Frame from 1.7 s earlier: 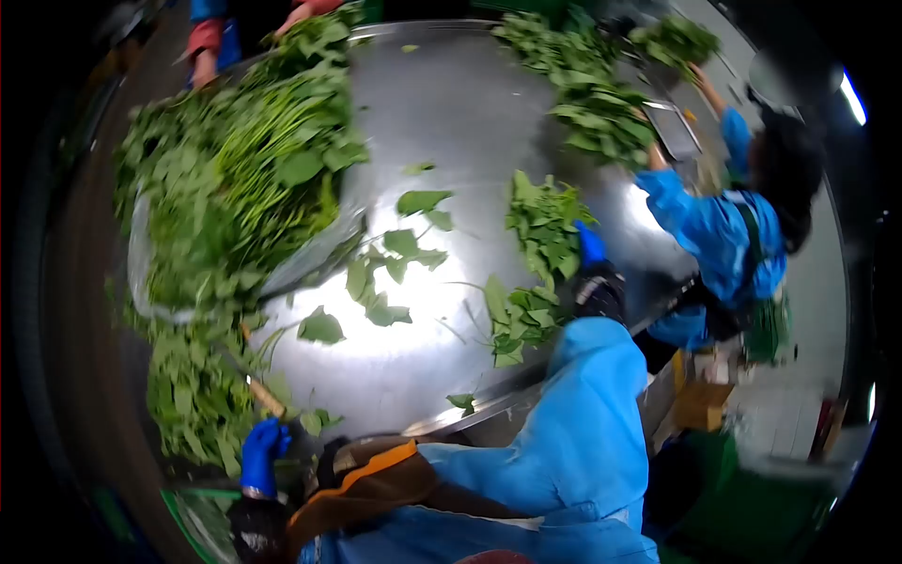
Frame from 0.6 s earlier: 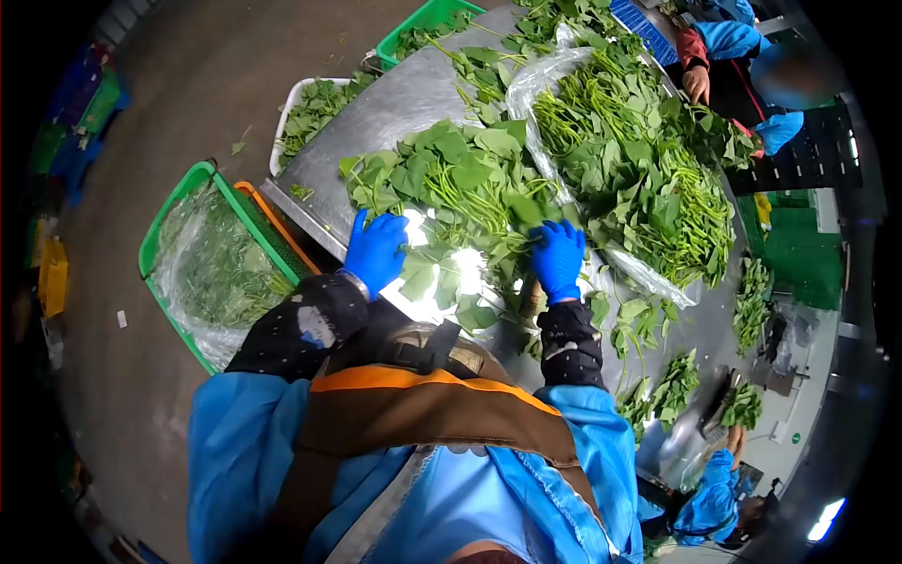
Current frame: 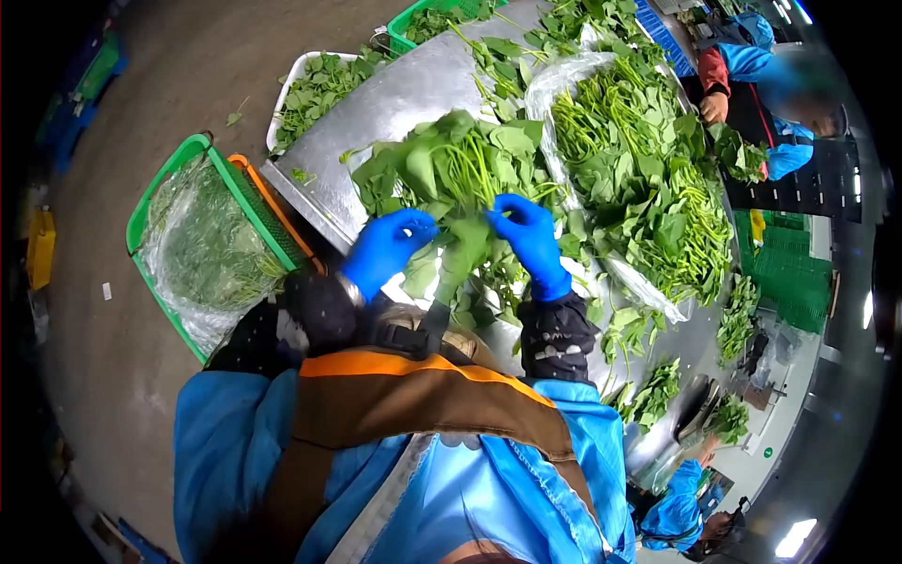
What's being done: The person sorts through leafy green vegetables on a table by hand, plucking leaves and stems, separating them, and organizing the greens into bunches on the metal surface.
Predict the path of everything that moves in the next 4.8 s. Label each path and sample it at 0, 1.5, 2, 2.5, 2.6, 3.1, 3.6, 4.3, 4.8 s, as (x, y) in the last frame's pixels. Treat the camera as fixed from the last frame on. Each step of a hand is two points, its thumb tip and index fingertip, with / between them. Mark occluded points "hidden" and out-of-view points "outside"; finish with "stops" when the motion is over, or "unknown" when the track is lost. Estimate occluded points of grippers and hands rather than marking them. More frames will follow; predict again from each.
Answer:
bunch of leafy green stems: (454, 190) (428, 196) (436, 192) (306, 149) (352, 170) (338, 186) (443, 177) (400, 160) (330, 124)
left hand: (431, 239)/(432, 226) (425, 182)/(445, 182) (476, 223)/(486, 221) (314, 147)/(337, 130) (366, 181)/(386, 167) (387, 211)/(406, 194) (484, 215)/(487, 225) (436, 170)/(450, 181) (377, 133)/(390, 144)
right hand: (489, 218)/(491, 209) (497, 269)/(462, 275) (466, 285)/(468, 293) (523, 280)/(527, 270) (519, 235)/(526, 229) (546, 215)/(538, 206) (472, 270)/(488, 264) (491, 255)/(483, 227) (470, 318)/(466, 308)

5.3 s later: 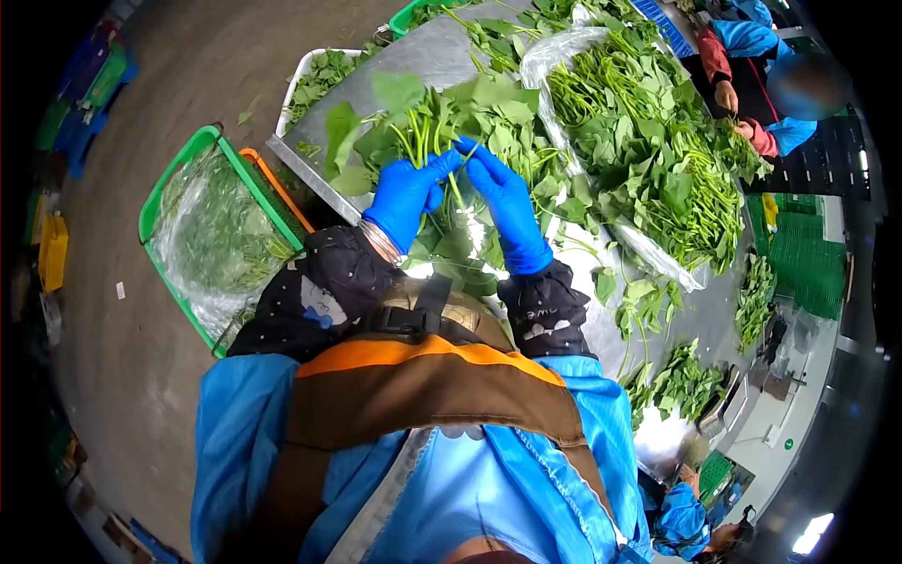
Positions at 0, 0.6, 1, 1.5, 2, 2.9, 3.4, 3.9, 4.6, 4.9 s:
bunch of leafy green stems: (411, 137) (402, 143) (386, 138) (385, 126) (486, 179) (407, 105) (373, 92) (418, 128) (333, 100) (349, 130)
left hand: (456, 156)/(445, 186) (428, 142)/(449, 160) (409, 147)/(411, 182) (385, 154)/(395, 138) (469, 185)/(481, 183) (440, 116)/(456, 113) (407, 97)/(428, 98) (434, 132)/(433, 167) (365, 102)/(392, 110) (386, 139)/(403, 143)
right hand: (476, 163)/(464, 150) (446, 218)/(433, 235) (436, 221)/(434, 226) (458, 209)/(470, 210) (494, 236)/(503, 233) (483, 256)/(484, 274) (517, 234)/(527, 199) (459, 224)/(450, 245) (474, 183)/(480, 180) (465, 186)/(473, 183)

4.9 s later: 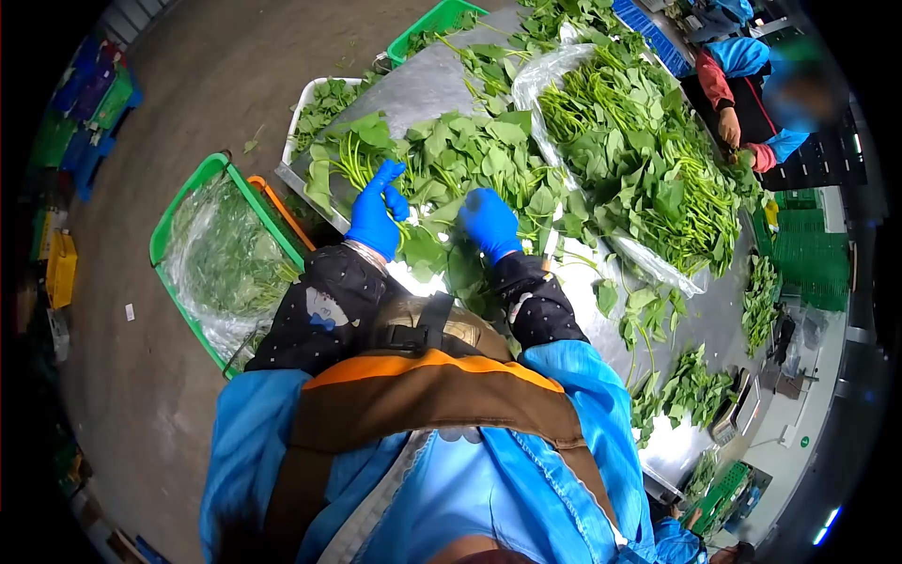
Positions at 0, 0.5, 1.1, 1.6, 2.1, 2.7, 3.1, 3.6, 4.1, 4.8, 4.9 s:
bunch of leafy green stems: (352, 158) (409, 167) (418, 145) (347, 133) (321, 136) (337, 145) (404, 174) (405, 166) (320, 152) (317, 162) (318, 163)
left hand: (387, 165)/(403, 169) (442, 182)/(455, 197) (433, 170)/(452, 179) (360, 149)/(371, 154) (350, 154)/(358, 158) (381, 169)/(390, 162) (442, 200)/(451, 197) (423, 187)/(439, 182) (340, 157)/(356, 148) (338, 174)/(353, 163) (338, 175)/(355, 166)
right hand: (464, 208)/(472, 204) (496, 206)/(502, 200) (524, 233)/(504, 225) (489, 300)/(477, 297) (420, 202)/(433, 200) (497, 184)/(500, 177) (438, 229)/(439, 215) (475, 212)/(441, 213) (500, 199)/(503, 190) (517, 214)/(514, 195) (534, 197)/(527, 188)

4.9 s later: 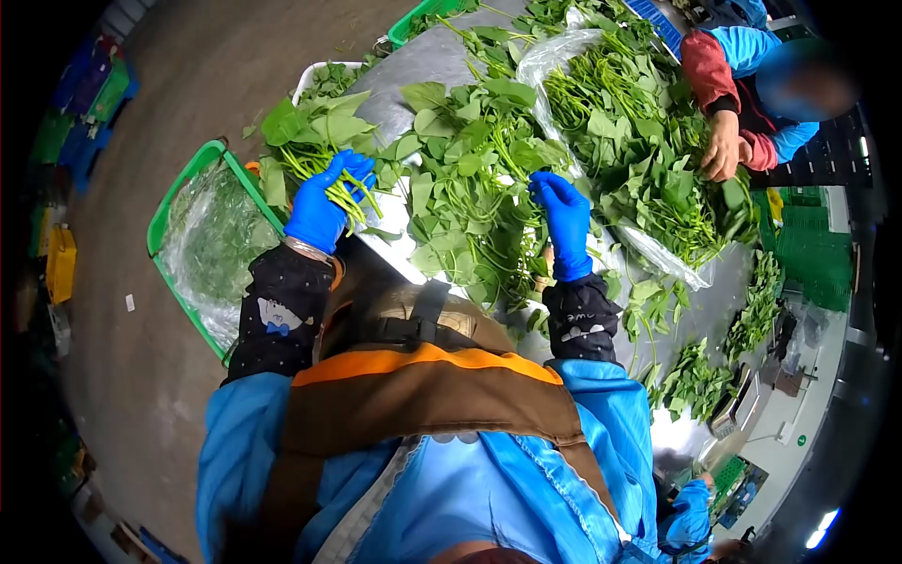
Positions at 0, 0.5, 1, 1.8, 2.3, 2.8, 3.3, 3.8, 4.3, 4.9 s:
bunch of leafy green stems: (313, 148) (328, 143) (382, 147) (413, 152) (431, 154) (356, 111) (380, 135) (357, 131) (397, 143) (391, 207)
left hand: (334, 160)/(351, 151) (355, 164)/(367, 150) (412, 169)/(424, 161) (458, 181)/(464, 184) (465, 189)/(468, 179) (384, 125)/(396, 117) (414, 150)/(422, 147) (386, 139)/(402, 133) (420, 159)/(441, 157) (407, 240)/(426, 240)
right hand: (539, 184)/(532, 174) (537, 150)/(540, 145) (619, 186)/(623, 166) (469, 226)/(480, 217) (462, 245)/(456, 234) (491, 235)/(479, 260) (457, 195)/(462, 174) (473, 200)/(481, 169) (431, 225)/(427, 231) (499, 178)/(496, 180)

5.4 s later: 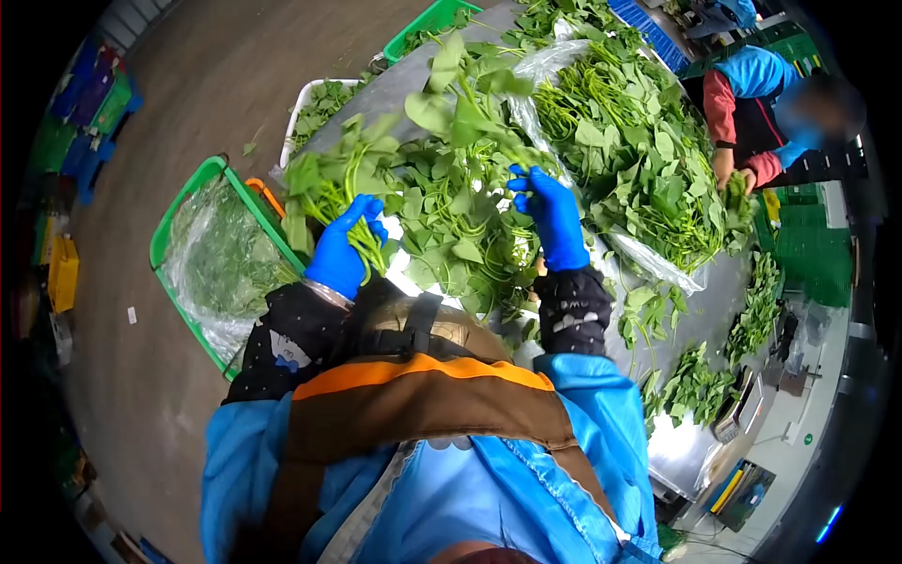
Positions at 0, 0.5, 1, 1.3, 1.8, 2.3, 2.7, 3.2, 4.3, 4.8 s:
bunch of leafy green stems: (338, 190) (377, 185) (384, 173) (300, 154) (346, 180) (337, 183) (333, 179) (347, 158) (341, 131) (496, 187)
left hand: (359, 196)/(370, 198) (421, 198)/(429, 198) (414, 199)/(420, 193) (329, 169)/(347, 160) (377, 203)/(388, 195) (371, 201)/(379, 194) (368, 202)/(379, 193) (394, 184)/(402, 178) (386, 159)/(387, 152) (500, 246)/(497, 237)
right hand: (536, 169)/(514, 169) (466, 234)/(450, 236) (456, 234)/(447, 233) (591, 215)/(580, 193) (468, 173)/(475, 174) (473, 147)/(474, 149) (481, 137)/(484, 135) (474, 154)/(465, 152) (463, 253)/(471, 213) (474, 266)/(492, 239)

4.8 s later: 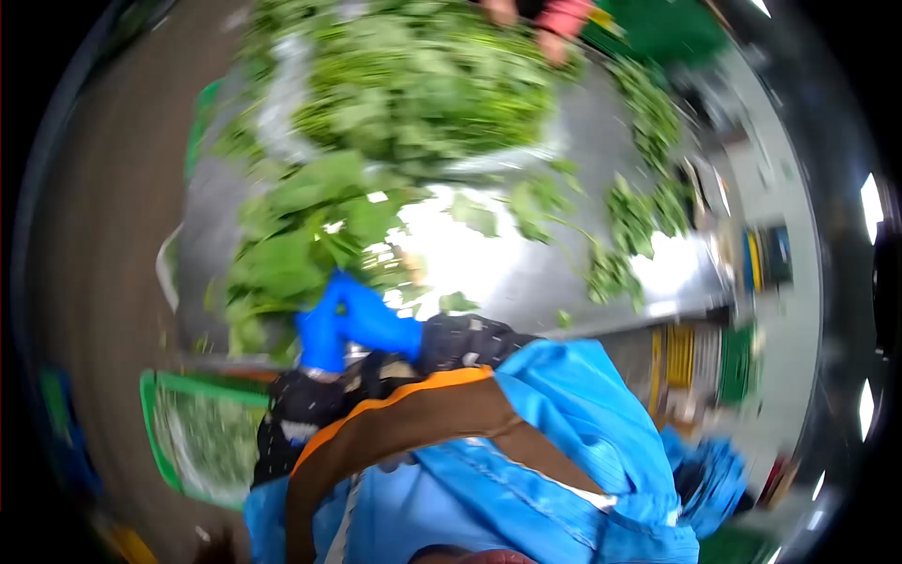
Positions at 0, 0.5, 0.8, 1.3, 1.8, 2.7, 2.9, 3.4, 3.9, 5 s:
bunch of leafy green stems: (296, 247) (633, 184) (676, 157) (637, 180) (626, 186) (628, 191) (628, 192) (632, 191) (631, 192) (658, 202)
left hand: (336, 286)/(334, 277) (541, 288)/(537, 284) (564, 279)/(560, 277) (558, 269)/(552, 269) (608, 227)/(606, 227) (620, 238)/(626, 219) stops
right hand: (331, 318)/(328, 285) (641, 228)/(651, 210) (690, 188)/(694, 174) (658, 201)/(657, 186) (651, 216)/(653, 217) (651, 215)/(653, 213) (652, 219)/(653, 214) (653, 219)/(653, 215) (653, 218)/(652, 210) (697, 346)/(696, 350)

